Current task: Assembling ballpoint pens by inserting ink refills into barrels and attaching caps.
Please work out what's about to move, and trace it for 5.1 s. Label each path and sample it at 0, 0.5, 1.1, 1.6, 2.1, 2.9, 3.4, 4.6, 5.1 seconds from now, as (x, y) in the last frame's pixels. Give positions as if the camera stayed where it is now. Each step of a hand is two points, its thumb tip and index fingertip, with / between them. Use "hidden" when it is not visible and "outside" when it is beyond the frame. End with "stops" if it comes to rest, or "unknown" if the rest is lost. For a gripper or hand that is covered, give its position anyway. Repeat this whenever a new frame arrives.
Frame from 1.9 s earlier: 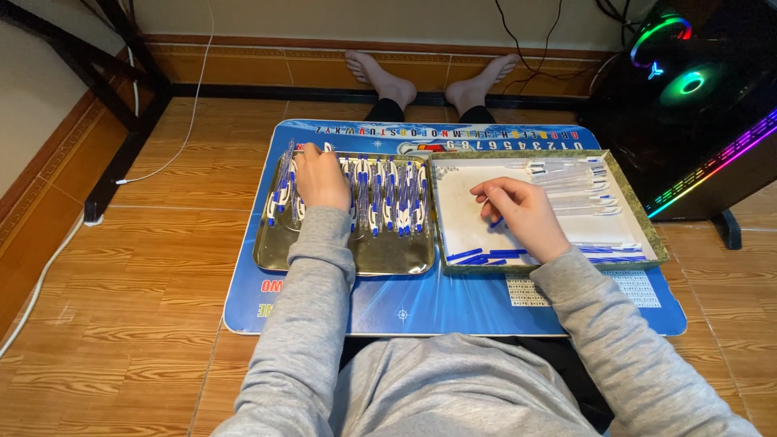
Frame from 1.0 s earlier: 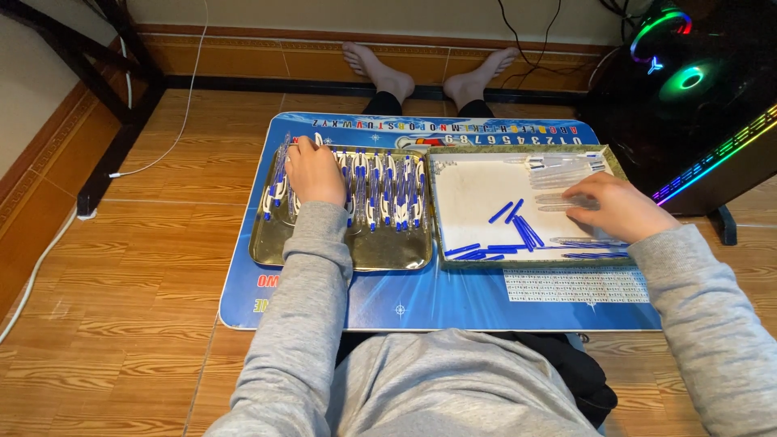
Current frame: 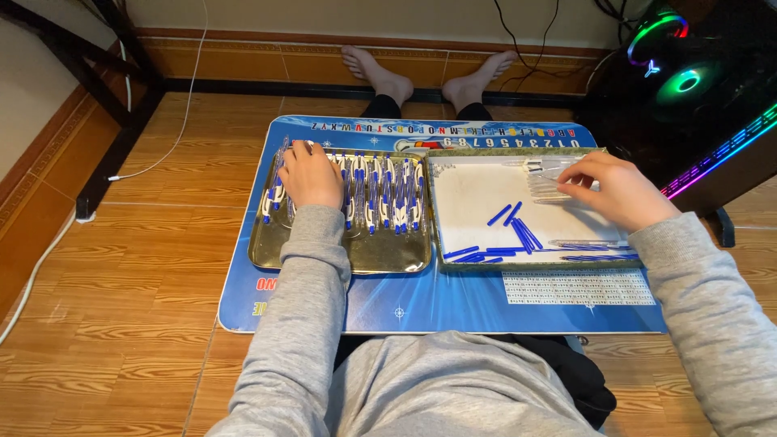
clear pen barrel with white clip: (571, 189) (577, 180) (493, 155) (392, 156) (397, 136) stops
left hand: (327, 164)/(317, 154) (329, 167)/(316, 152) (394, 133)/(394, 130) (385, 141)/(401, 145) (389, 148)/(394, 131) stops
right hand: (565, 191)/(566, 183) (561, 185)/(567, 177) (511, 153)/(498, 156) (451, 185)/(444, 176) (434, 195)/(431, 179) (449, 183)/(445, 176) (449, 179)/(443, 176) (449, 174)/(434, 165) (449, 169)/(430, 157)

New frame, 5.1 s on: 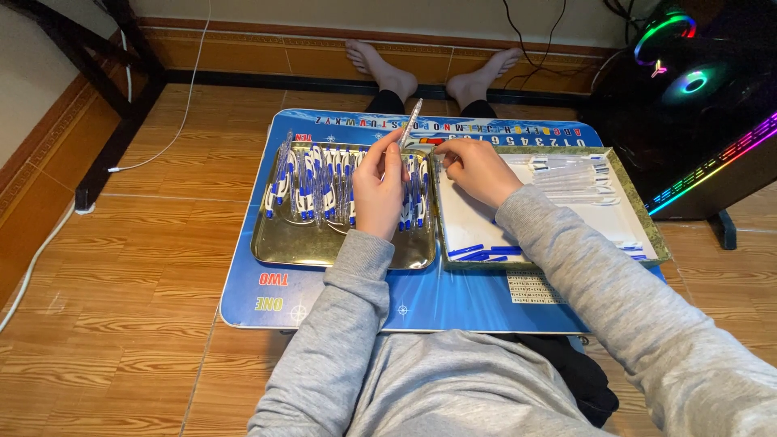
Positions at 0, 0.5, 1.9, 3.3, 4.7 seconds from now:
clear pen barrel with white clip: (408, 129) (390, 129) (412, 136) (419, 153) (430, 161)
small metal spring: (438, 153) (445, 144) (422, 155) (427, 159) (445, 141)
left hand: (394, 144)/(404, 131) (391, 157)/(412, 140) (427, 166)/(424, 157) (434, 174)/(430, 168) (431, 169)/(443, 143)
right hand: (458, 166)/(438, 153) (463, 159)/(442, 132) (430, 158)/(434, 106) (436, 161)/(428, 151) (452, 139)/(451, 131)

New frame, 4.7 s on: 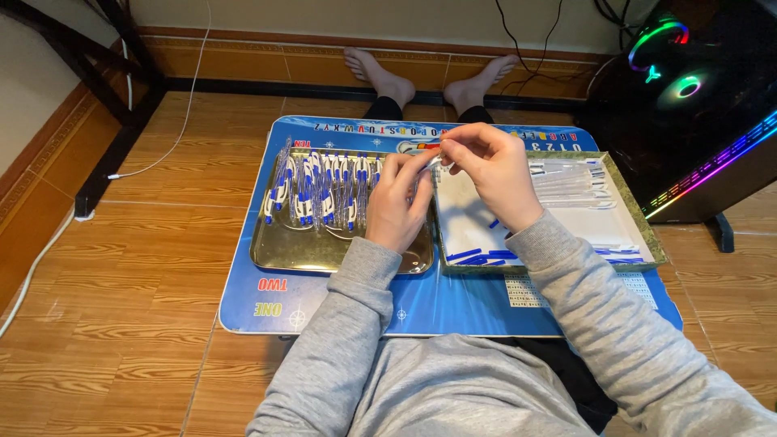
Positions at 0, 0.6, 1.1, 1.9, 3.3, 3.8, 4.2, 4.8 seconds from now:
clear pen barrel with white clip: (425, 168) (419, 165) (419, 167) (419, 169) (421, 169) (429, 201) (430, 202) (424, 192)
thin blue ink refill: hidden hidden hidden (585, 260) (580, 259) (520, 195) (498, 193) (483, 172)
left hand: (426, 175)/(437, 149) (423, 168)/(428, 147) (423, 173)/(425, 152) (422, 176)/(426, 153) (423, 176)/(428, 152) (455, 193)/(458, 190) (454, 196)/(458, 191) (442, 185)/(442, 179)
right hand: (446, 145)/(445, 138) (497, 193)/(493, 188) (575, 263)/(577, 256) (568, 221)/(563, 215) (581, 254)/(581, 255) (510, 198)/(499, 196) (485, 194)/(476, 194) (510, 168)/(497, 163)

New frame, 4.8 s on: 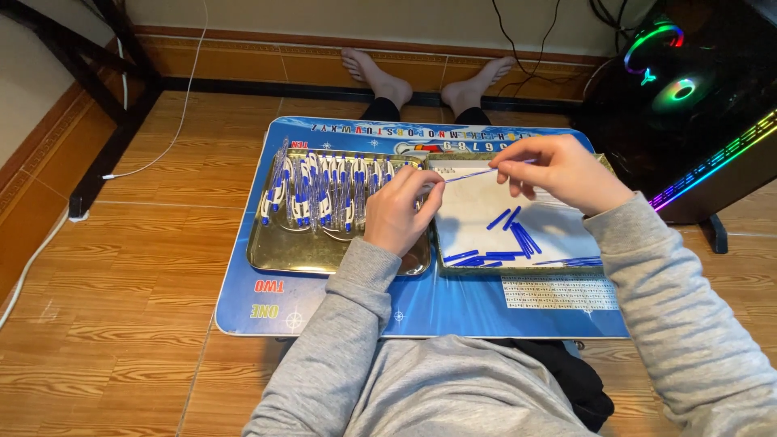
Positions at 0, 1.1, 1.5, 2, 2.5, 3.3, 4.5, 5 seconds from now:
clear pen barrel with white clip: (422, 192) (423, 190) (426, 195) (429, 185) (426, 185) (433, 185) (334, 146) (333, 153)
blue pen cap: (461, 256) (457, 261) (450, 226) (469, 168) (467, 170) (455, 170) hidden hidden
left hand: (440, 185)/(440, 179) (443, 184)/(442, 174) (445, 190)/(446, 181) (447, 185)/(451, 174) (443, 182)/(447, 175) (451, 178)/(453, 166) (330, 155)/(320, 132) (339, 166)/(337, 163)
right hand: (508, 168)/(495, 164) (463, 269)/(464, 260) (460, 235)/(457, 230) (466, 176)/(460, 166) (463, 179)/(455, 167) (460, 174)/(465, 170) (487, 184)/(476, 186) (496, 188)/(489, 186)

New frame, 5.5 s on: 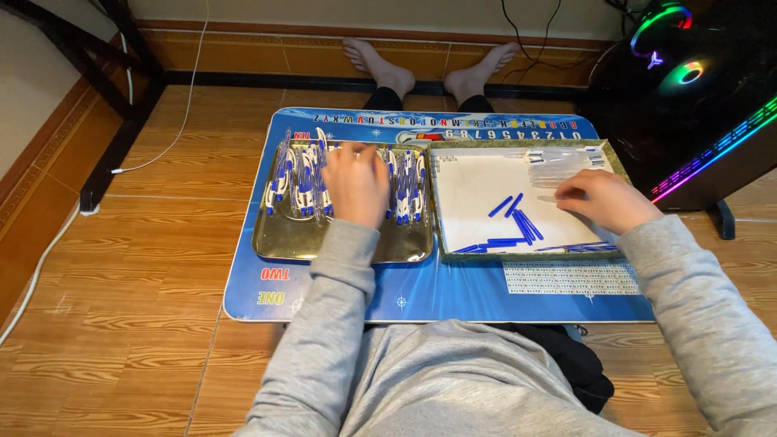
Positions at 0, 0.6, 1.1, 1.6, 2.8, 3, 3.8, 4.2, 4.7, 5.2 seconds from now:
clear pen barrel with white clip: (566, 200) (464, 151) (410, 139) (410, 140) (413, 171) (418, 175) (410, 176) (411, 179) (413, 181) (419, 195)
thin blue ink refill: hidden hidden hidden hidden hidden hidden (575, 249) (571, 251) (595, 223) (484, 186)
left hand: (377, 159)/(377, 147) (448, 166)/(451, 149) (402, 157)/(401, 145) (402, 155)/(401, 146) (431, 174)/(426, 159) (435, 175)/(436, 160) (430, 173)/(428, 163) (431, 175)/(429, 163) (431, 180)/(433, 162) (447, 188)/(449, 184)
right hand: (563, 206)/(562, 196) (491, 139)/(488, 129) (435, 179)/(433, 173) (450, 174)/(446, 167) (453, 165)/(459, 146) (444, 168)/(450, 147) (554, 223)/(554, 213) (578, 254)/(572, 253) (567, 217)/(566, 218) (465, 191)/(460, 190)

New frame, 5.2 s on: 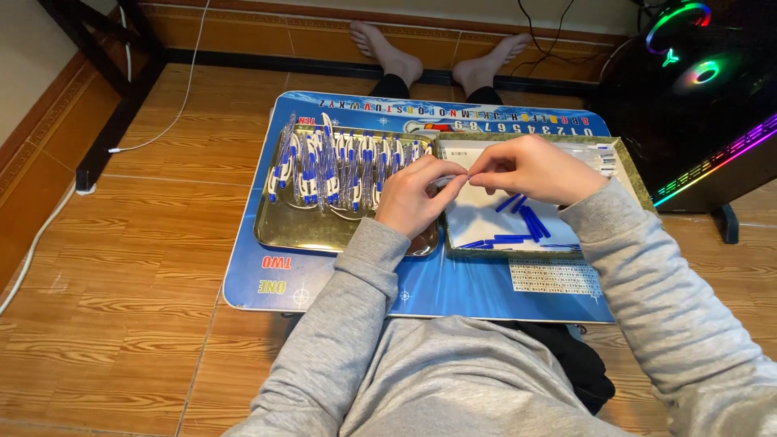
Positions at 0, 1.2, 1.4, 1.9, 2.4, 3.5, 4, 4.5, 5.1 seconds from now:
clear pen barrel with white clip: (435, 185) (428, 168) (429, 167) (430, 166) (433, 169) (437, 178) stops
blue pen cap: (506, 203) hidden hidden (508, 206) (497, 199) (480, 163) (477, 164) (469, 158) (463, 164)
left hand: (460, 178)/(463, 174) (447, 162)/(446, 149) (445, 162)/(446, 150) (446, 164)/(446, 152) (448, 166)/(450, 153) (454, 172)/(456, 166) (456, 173)/(458, 165) (450, 167)/(452, 161) (456, 170)/(459, 160)
right hand: (479, 182)/(473, 181) (484, 192)/(479, 176) (488, 219)/(490, 206) (512, 211)/(507, 201) (508, 204)/(501, 195) (481, 168)/(475, 160) (478, 167)/(471, 161) (488, 153)/(482, 144) (473, 168)/(472, 157)

